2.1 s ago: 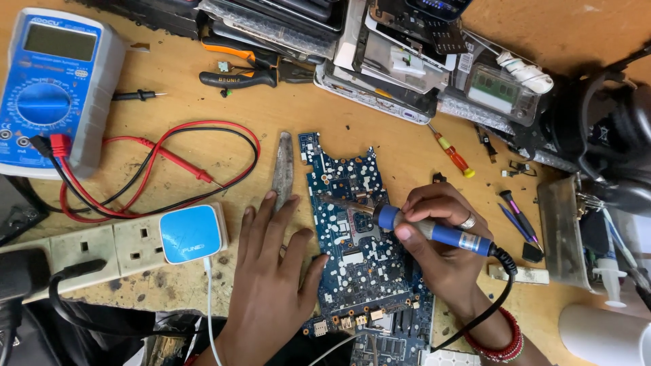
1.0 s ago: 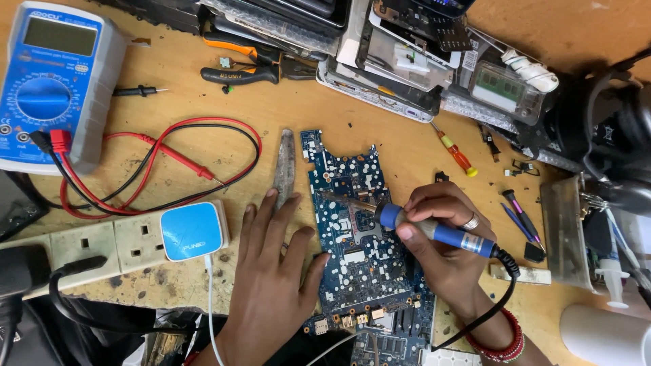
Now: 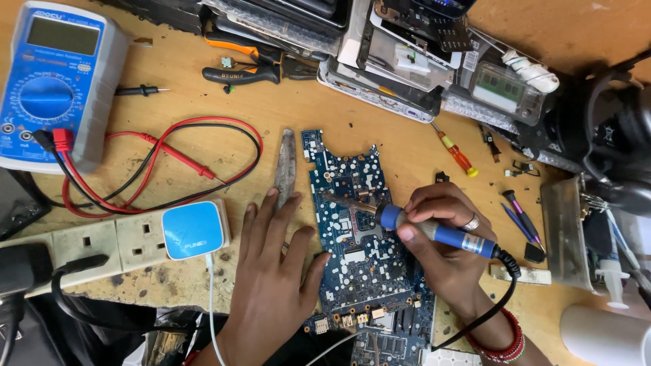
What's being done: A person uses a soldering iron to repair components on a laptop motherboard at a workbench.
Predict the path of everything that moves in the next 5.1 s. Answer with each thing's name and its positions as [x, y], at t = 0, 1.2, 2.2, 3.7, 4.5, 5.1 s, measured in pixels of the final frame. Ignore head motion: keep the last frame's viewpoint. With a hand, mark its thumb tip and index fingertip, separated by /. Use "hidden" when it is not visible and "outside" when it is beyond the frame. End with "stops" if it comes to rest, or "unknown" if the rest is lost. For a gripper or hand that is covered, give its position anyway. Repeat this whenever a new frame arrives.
blue soldering iron: [415, 225] [416, 221] [413, 224] [411, 229] [419, 211] [416, 210]
right hand: [402, 224]/[409, 220] [403, 219]/[411, 215] [398, 226]/[407, 220] [396, 233]/[405, 226] [417, 222]/[432, 204] [414, 217]/[426, 202]

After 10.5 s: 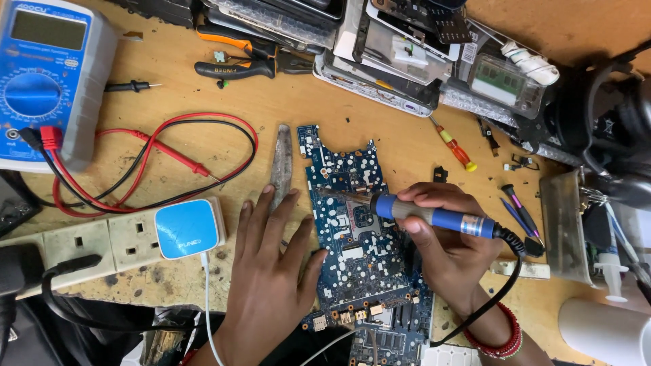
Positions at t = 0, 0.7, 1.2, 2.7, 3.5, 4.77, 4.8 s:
left hand: [326, 251]/[313, 222] [325, 249]/[312, 221] [326, 250]/[313, 221] [324, 251]/[310, 236] [324, 250]/[313, 233] [324, 250]/[313, 227] [324, 250]/[313, 227]

